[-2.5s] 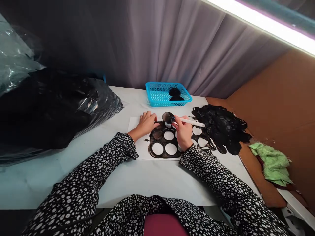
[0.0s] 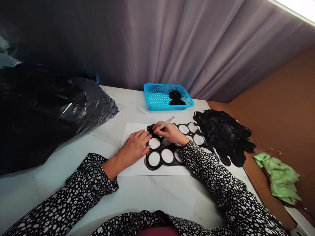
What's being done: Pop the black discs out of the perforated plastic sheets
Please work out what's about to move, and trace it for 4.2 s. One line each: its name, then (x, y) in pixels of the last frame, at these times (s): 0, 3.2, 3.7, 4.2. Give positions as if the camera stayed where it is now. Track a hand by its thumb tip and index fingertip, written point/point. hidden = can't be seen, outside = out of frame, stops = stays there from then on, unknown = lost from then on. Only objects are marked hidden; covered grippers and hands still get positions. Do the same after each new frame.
white craft knife: (165, 124) (237, 149) (212, 170) (215, 143)
right hand: (154, 131)/(154, 132) (224, 134)/(224, 134) (194, 155)/(190, 153) (197, 133)/(195, 132)

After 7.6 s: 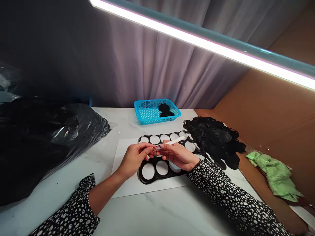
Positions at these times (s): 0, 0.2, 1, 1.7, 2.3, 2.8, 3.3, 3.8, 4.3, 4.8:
white craft knife: (175, 141) (173, 142) (172, 151) (177, 143) (184, 156) (177, 173) (197, 137) (166, 168) (163, 178) (161, 184)
black perforated plastic sheet: (165, 159) (165, 159) (166, 154) (165, 154) (170, 152) (169, 153) stops
left hand: (154, 146)/(157, 148) (155, 146)/(157, 149) (157, 175)/(160, 165) (156, 176)/(160, 166) (155, 190)/(160, 178) (155, 190)/(162, 178) (153, 190)/(159, 177) (145, 199)/(147, 183) (144, 196)/(147, 183) (143, 196)/(146, 184)
right hand: (160, 147)/(165, 148) (160, 147)/(165, 149) (159, 156)/(164, 160) (174, 137)/(172, 138) (169, 159)/(177, 163) (164, 173)/(169, 179) (189, 137)/(190, 141) (151, 175)/(157, 179) (149, 180)/(154, 184) (148, 182)/(151, 187)

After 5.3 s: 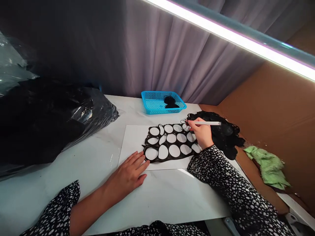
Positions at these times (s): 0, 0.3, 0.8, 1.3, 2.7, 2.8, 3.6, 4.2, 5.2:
white craft knife: (206, 123) (192, 130) (180, 126) (172, 130) (176, 120) (168, 123) (156, 143) (187, 129) (198, 131)
bunch of thin black rings: hidden hidden hidden hidden hidden hidden hidden (168, 142) (178, 129)
left hand: (144, 172)/(151, 164) (143, 156)/(148, 150) (150, 161)/(154, 148) (150, 166)/(160, 164) (151, 145)/(153, 137) (150, 146)/(152, 139) (149, 148)/(150, 141) (166, 140)/(168, 125) (177, 129)/(175, 119)
right hand: (186, 121)/(190, 126) (179, 127)/(182, 126) (166, 119)/(170, 123) (159, 133)/(162, 136) (163, 121)/(166, 124) (156, 126)/(160, 129) (153, 135)/(151, 136) (174, 132)/(176, 136) (195, 132)/(193, 138)

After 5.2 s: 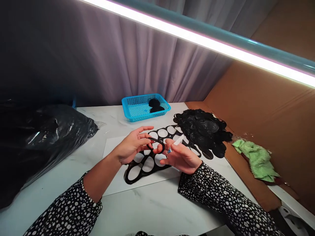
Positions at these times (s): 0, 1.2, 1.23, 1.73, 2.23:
white craft knife: (176, 143) (181, 150) (178, 156) (163, 151) (234, 118)
black perforated plastic sheet: (154, 155) (154, 155) (154, 155) (156, 149) (199, 127)
bunch of thin black rings: (157, 142) (152, 141) (151, 141) (137, 122) (147, 98)
left hand: (155, 142)/(155, 129) (150, 138)/(145, 122) (150, 137)/(145, 122) (137, 121)/(137, 114) (153, 93)/(151, 91)
right hand: (172, 145)/(173, 150) (161, 155)/(164, 158) (159, 158)/(162, 161) (151, 157)/(157, 159) (214, 118)/(215, 123)

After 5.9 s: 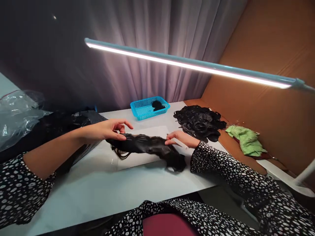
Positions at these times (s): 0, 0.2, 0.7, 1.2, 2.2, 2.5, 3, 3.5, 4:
white craft knife: (178, 142) (176, 133) (173, 104) (196, 144) (178, 127) (177, 127) (183, 125) (185, 139) (184, 140)
black perforated plastic sheet: (146, 146) (140, 135) (138, 105) (144, 140) (140, 144) stops
left hand: (128, 139)/(131, 134) (126, 133)/(120, 136) (115, 102)/(115, 104) (127, 158)/(129, 158) (166, 148)/(169, 139) (166, 148)/(168, 140) (166, 148)/(169, 140) (168, 159)/(172, 149) (168, 159)/(172, 150)
right hand: (164, 144)/(170, 146) (163, 128)/(166, 131) (163, 100)/(162, 100) (183, 138)/(183, 140) (169, 132)/(170, 134) (169, 132)/(171, 134) (181, 124)/(181, 126) (174, 143)/(179, 146) (175, 144)/(179, 146)

